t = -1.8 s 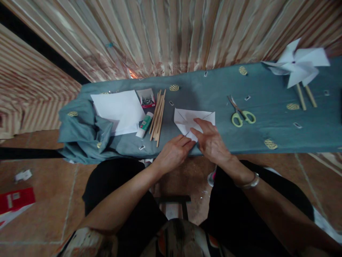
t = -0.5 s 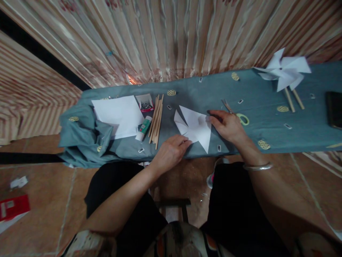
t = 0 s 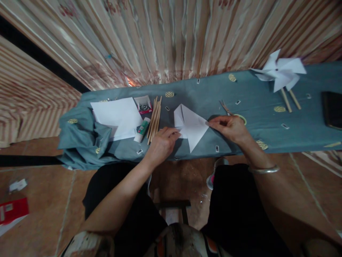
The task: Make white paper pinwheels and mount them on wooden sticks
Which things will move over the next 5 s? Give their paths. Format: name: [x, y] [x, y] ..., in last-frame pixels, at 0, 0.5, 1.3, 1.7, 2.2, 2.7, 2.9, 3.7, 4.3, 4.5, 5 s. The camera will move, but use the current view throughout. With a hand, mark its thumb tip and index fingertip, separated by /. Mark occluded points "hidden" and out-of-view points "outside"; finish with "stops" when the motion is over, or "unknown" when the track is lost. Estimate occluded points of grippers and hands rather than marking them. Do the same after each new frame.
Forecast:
left hand: [176, 138]/[180, 135] [194, 153]/[193, 145] [184, 146]/[186, 140] [191, 144]/[191, 143] [189, 143]/[190, 142] [188, 144]/[193, 139] [188, 142]/[193, 139] stops
right hand: [209, 123]/[209, 125] [204, 121]/[203, 113] [206, 136]/[208, 132] [213, 132]/[213, 132] [200, 136]/[199, 135] [196, 132]/[195, 133] [196, 132]/[195, 133] [195, 131]/[195, 132] [195, 130]/[192, 131] [194, 131]/[190, 128] [195, 132]/[189, 127]

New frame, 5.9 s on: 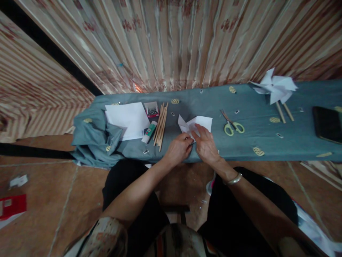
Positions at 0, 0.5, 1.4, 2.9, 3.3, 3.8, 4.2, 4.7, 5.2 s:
white paper pinwheel without a stick: [192, 126] [196, 130] [198, 138] [197, 139] stops
left hand: [191, 146]/[193, 144] [190, 145]/[194, 143] [182, 140]/[187, 138] [188, 153]/[189, 153] [187, 151]/[189, 152] [188, 154]/[189, 154] [187, 153]/[188, 155] [186, 152]/[188, 153] [188, 155]/[188, 155]
right hand: [196, 141]/[189, 133] [210, 129]/[204, 118] [215, 134]/[212, 128] [215, 145]/[205, 145] [212, 147]/[207, 147] [208, 151]/[206, 151] [210, 144]/[207, 143] [208, 150]/[205, 149] [199, 140]/[198, 141]

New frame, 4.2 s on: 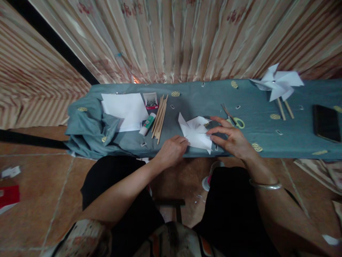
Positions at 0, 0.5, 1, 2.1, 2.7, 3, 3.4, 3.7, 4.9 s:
left hand: [186, 147]/[187, 148] [185, 146]/[187, 147] [186, 148]/[187, 149] [187, 149]/[187, 149] [187, 149]/[187, 149] [187, 149]/[187, 149] [187, 149]/[187, 149] [186, 148]/[188, 147] [183, 125]/[189, 129]
right hand: [210, 137]/[206, 136] [207, 143]/[204, 143] [198, 134]/[197, 135] [194, 133]/[195, 134] [194, 133]/[194, 133] [194, 134]/[194, 134] [197, 137]/[191, 135] [197, 143]/[190, 135] [195, 135]/[189, 134]

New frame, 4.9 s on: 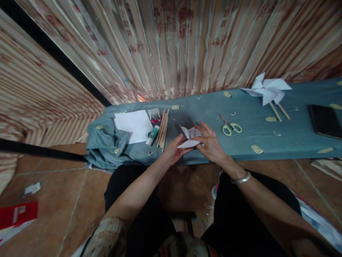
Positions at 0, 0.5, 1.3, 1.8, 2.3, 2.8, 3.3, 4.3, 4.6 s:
white paper pinwheel without a stick: [190, 138] [187, 137] [189, 138] [189, 137] [188, 131] [193, 134] stops
left hand: [184, 133]/[189, 136] [191, 138]/[188, 134] [192, 139]/[188, 136] [190, 138]/[187, 134] [188, 132]/[186, 128] [194, 136]/[190, 133] stops
right hand: [196, 142]/[190, 141] [188, 152]/[186, 138] [194, 146]/[188, 140] [199, 139]/[197, 127] [204, 129]/[201, 128] [194, 136]/[195, 135] stops

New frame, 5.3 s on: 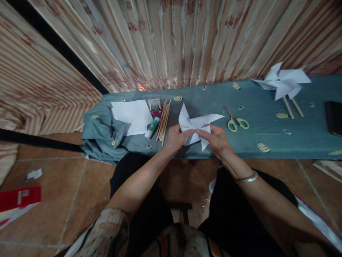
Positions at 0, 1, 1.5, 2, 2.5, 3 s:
white paper pinwheel without a stick: [195, 129] [194, 128] [195, 129] [195, 129] [191, 125] [144, 100]
left hand: [196, 131]/[192, 129] [193, 129]/[191, 126] [195, 129]/[192, 127] [195, 130]/[193, 127] [191, 126]/[189, 123] [148, 101]/[144, 97]

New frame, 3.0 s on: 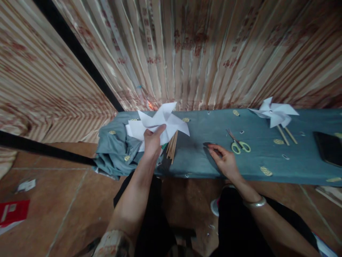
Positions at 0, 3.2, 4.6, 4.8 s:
white paper pinwheel without a stick: [165, 124] [147, 123] [179, 123] [182, 124]
left hand: [169, 125]/[164, 121] [147, 123]/[147, 121] [180, 124]/[177, 122] [184, 124]/[181, 123]

